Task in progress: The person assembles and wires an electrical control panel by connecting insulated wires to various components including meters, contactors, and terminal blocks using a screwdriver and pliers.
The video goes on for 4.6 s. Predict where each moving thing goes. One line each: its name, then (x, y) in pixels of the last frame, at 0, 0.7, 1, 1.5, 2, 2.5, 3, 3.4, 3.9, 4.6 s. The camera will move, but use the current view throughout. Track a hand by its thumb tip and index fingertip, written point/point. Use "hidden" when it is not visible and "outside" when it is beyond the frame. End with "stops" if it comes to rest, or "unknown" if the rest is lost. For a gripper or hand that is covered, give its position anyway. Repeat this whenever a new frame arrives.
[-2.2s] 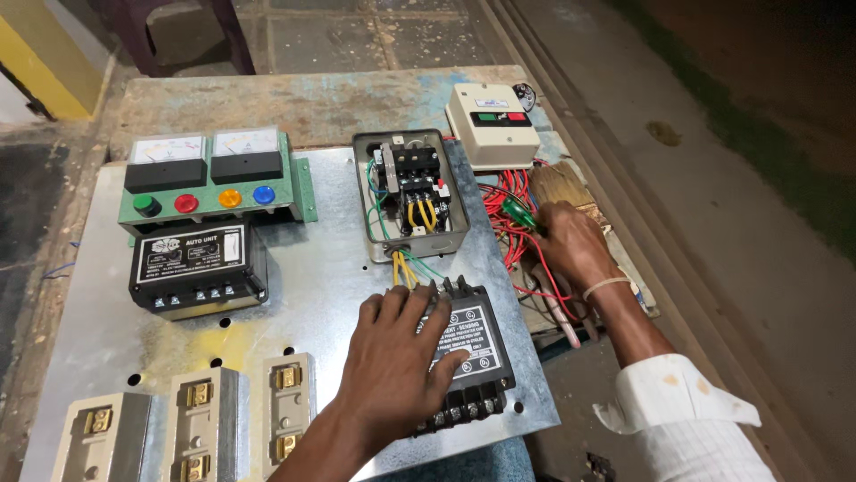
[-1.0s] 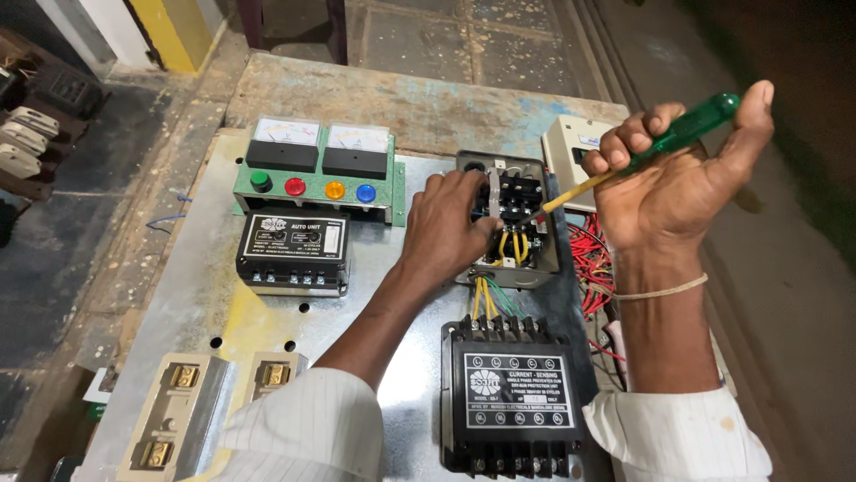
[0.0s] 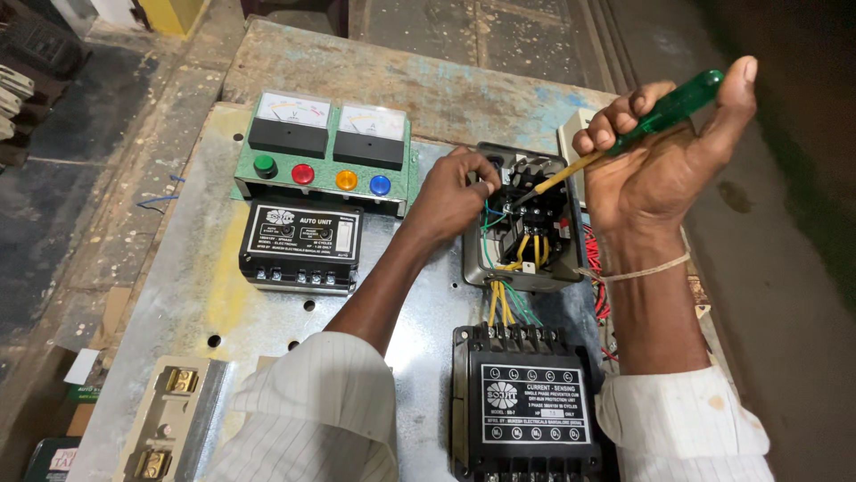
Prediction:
green-handled screwdriver: (615, 143) (585, 146) (573, 144) (562, 141) (567, 151) (578, 151) (574, 151) (574, 149) (573, 147) (565, 139)
left hand: (488, 192)/(493, 192) (484, 231)/(483, 211) (484, 230)/(484, 203) (486, 232)/(483, 210) (476, 232)/(480, 214) (477, 229)/(481, 217) (487, 234)/(482, 220) (493, 228)/(481, 220) (496, 225)/(482, 217) (499, 222)/(485, 212)
right hand: (759, 99)/(648, 138) (702, 79)/(627, 110) (658, 50)/(630, 62) (656, 31)/(606, 94) (667, 53)/(619, 88) (679, 45)/(626, 118) (670, 56)/(619, 117) (676, 40)/(620, 94) (686, 27)/(630, 88) (655, 27)/(618, 95)

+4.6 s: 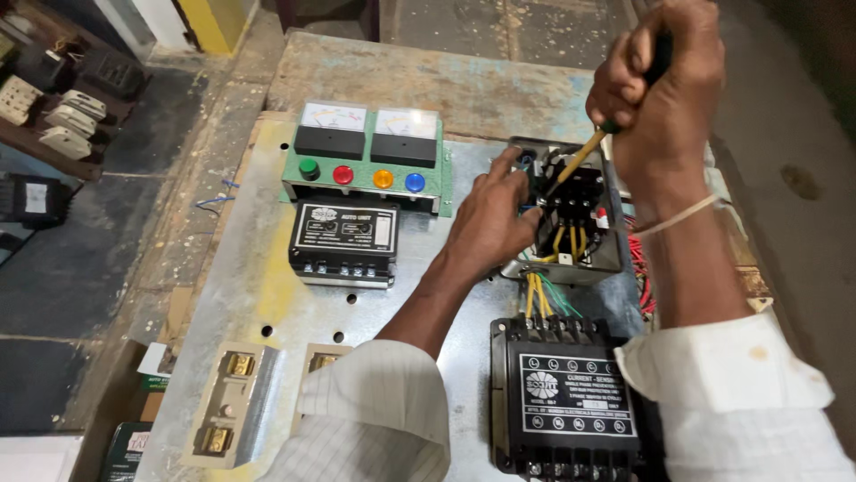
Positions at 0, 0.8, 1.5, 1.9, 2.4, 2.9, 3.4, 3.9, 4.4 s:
green-handled screwdriver: (605, 129) (660, 111) (713, 260) (690, 349) (797, 333) (756, 280) (821, 296) (693, 351) (737, 284)
short black wire: hidden hidden hidden hidden hidden hidden (806, 260) (630, 362) (632, 366)
long red wire: hidden hidden (718, 383) (755, 347) outside outside stops
left hand: (535, 218)/(519, 208) (535, 215)/(520, 203) (631, 424)/(612, 342) outside/(661, 407) outside/(644, 411) outside/(722, 452) (741, 370)/(711, 327) (632, 294)/(648, 298) (627, 303)/(640, 309)
right hand: (705, 2)/(663, 79) outside/(715, 53) (708, 267)/(731, 237) (678, 368)/(692, 337) (786, 335)/(784, 321) (753, 294)/(760, 287) (802, 292)/(809, 282) (685, 353)/(688, 333) (691, 255)/(704, 257)

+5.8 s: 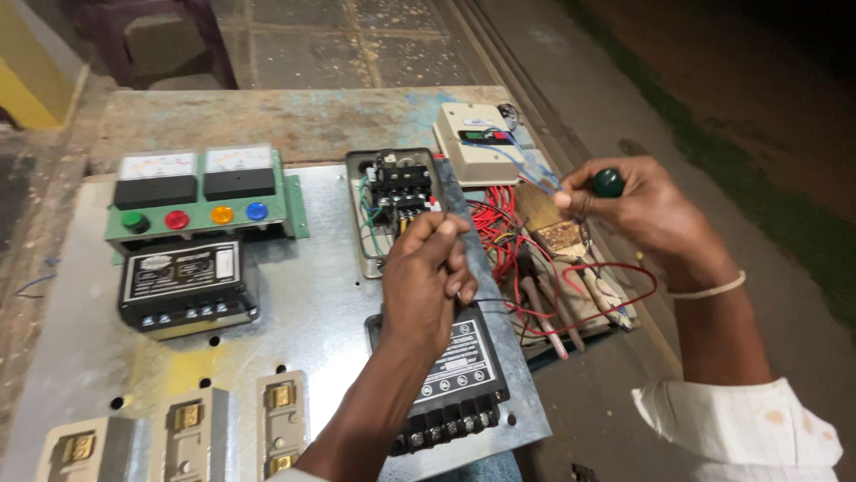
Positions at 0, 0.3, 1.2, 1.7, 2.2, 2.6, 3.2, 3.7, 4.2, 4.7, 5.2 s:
green-handled screwdriver: (610, 185) (532, 199) (501, 226) (494, 244) stops
pink-handled pliers: (538, 300) (538, 300) (538, 300) (538, 300) (552, 299) (631, 330) (596, 372) (507, 368) (507, 358) (524, 388) (441, 362)
short black wire: (473, 300) (463, 279) (364, 277) (385, 296) (370, 304) (355, 306) (305, 343) (298, 358) (232, 398) stops
thin blue wire: (527, 161) (449, 189) (345, 247) (352, 265) (339, 274) (321, 268) (257, 335) (299, 349) (274, 341) (250, 325) (224, 357)
thin blue wire: (535, 178) (463, 198) (331, 228) (336, 246) (327, 258) (305, 253) (248, 317) (286, 352) (284, 355) (244, 357) (232, 380)
long red wire: (649, 274) (583, 274) stops
left hand: (450, 224)/(463, 229) (453, 181)/(455, 176) (260, 197)/(289, 212) (263, 223)/(293, 236) (254, 235)/(289, 246) (226, 238)/(263, 243) (164, 300)/(203, 304) (253, 318)/(213, 291) (367, 360)/(385, 332) (349, 324)/(372, 311) (338, 288)/(359, 276)
right hand: (561, 201)/(562, 200) (490, 218)/(495, 215) (490, 216)/(498, 189) (559, 359)/(586, 333) (586, 337)/(604, 307) (703, 378)/(700, 343) (591, 415)/(584, 370) (516, 397)/(538, 355) (522, 397)/(542, 350) (528, 424)/(524, 393) (476, 392)/(506, 337)

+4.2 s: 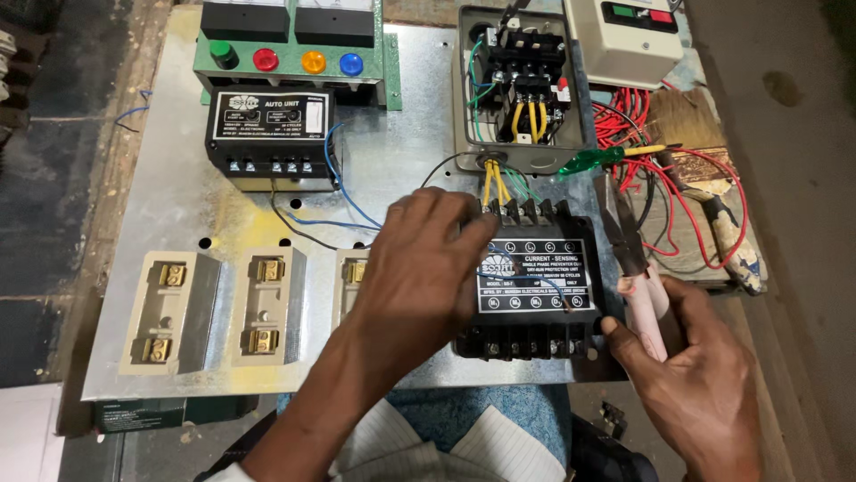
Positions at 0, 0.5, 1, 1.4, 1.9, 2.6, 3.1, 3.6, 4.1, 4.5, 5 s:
pink-handled pliers: (638, 281) (654, 319) (555, 268) (523, 257) (513, 252) stops
thin blue wire: (358, 210) (341, 182) (313, 211) (349, 172) (346, 176) (316, 190) (331, 184) (345, 180) (364, 185) (360, 188) (341, 194)
thin blue wire: (368, 228) (332, 217) (316, 240) (305, 256) (328, 261) (233, 321) (401, 117) (300, 228) (311, 232) (316, 232) (303, 242)
left hand: (455, 252)/(480, 225) (448, 206)/(481, 194) (448, 156)/(477, 145) (500, 201)/(524, 186) (480, 138)/(498, 137) (446, 120)/(465, 124) (251, 118)/(275, 100) (408, 223)/(434, 209) (416, 235)/(449, 215) (440, 245)/(460, 233) (426, 239)/(439, 234)
right hand: (612, 329)/(647, 285) (616, 358)/(612, 325) (566, 312)/(611, 261) (536, 292)/(572, 233) (345, 420)/(367, 389) (339, 409)/(337, 373) (545, 297)/(548, 284) (506, 288)/(511, 268) (518, 265)/(519, 256) (505, 246)/(516, 240) (504, 222)/(508, 212)

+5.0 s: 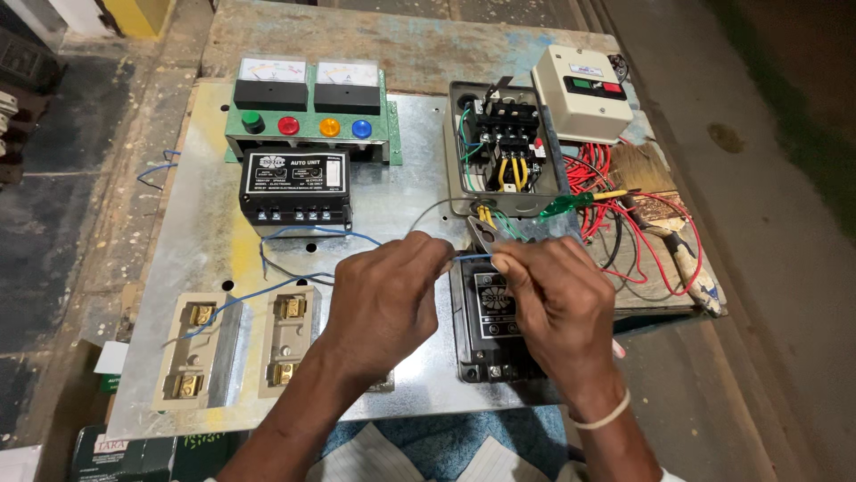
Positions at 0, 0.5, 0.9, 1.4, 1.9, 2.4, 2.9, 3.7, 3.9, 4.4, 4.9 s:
thin blue wire: (364, 237) (368, 234) (362, 220) (361, 213) (364, 192) (367, 188) (372, 197) (353, 255) (365, 248) (369, 255) (402, 266)
thin blue wire: (332, 277) (327, 272) (324, 269) (331, 259) (322, 249) (329, 247) (335, 255) (367, 273) (379, 267) (391, 280) (420, 274)
left hand: (435, 273)/(446, 268) (440, 299)/(459, 275) (444, 301)/(463, 272) (448, 309)/(469, 285) (445, 307)/(462, 289) (435, 308)/(463, 289) (435, 308)/(463, 293) (465, 328)/(493, 294) (466, 329)/(493, 298) (489, 347)/(515, 311) (544, 419)/(561, 398)
right hand: (498, 256)/(501, 248) (484, 279)/(494, 283) (508, 273)/(500, 311) (503, 278)/(510, 291) (492, 293)/(503, 276) (515, 277)/(503, 323) (500, 305)/(506, 283) (519, 312)/(522, 302) (520, 317)/(524, 306) (526, 332)/(533, 310) (563, 327)/(572, 319)

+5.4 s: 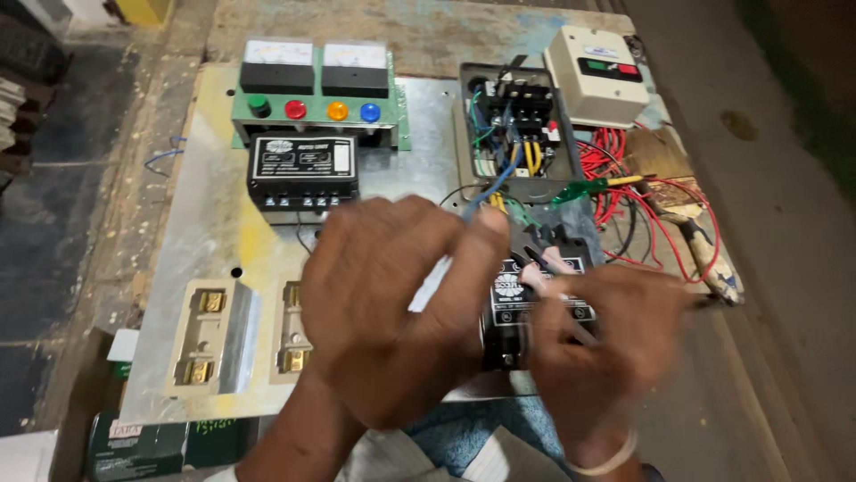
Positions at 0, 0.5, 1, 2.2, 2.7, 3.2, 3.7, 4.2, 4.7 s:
thin blue wire: (431, 213) (447, 165) stops
thin blue wire: (492, 187) (525, 267) (486, 254) (455, 258) (453, 255) (407, 279) (525, 280) (403, 309) (404, 306)
left hand: (483, 274)/(488, 230) (476, 365)/(479, 337) (457, 269)/(439, 212) (390, 171)/(396, 150) (417, 242)/(399, 172) (493, 290)/(520, 260) (501, 295)/(523, 265) (526, 298)/(534, 289) (521, 303)/(528, 294)
right hand: (555, 293)/(562, 292) (529, 281)/(528, 258) (508, 328)/(498, 313) (541, 353)/(517, 343) (551, 303)/(551, 280) (533, 311)/(553, 275) (549, 292)/(559, 284) (581, 286)/(543, 310) (532, 310)/(542, 306)

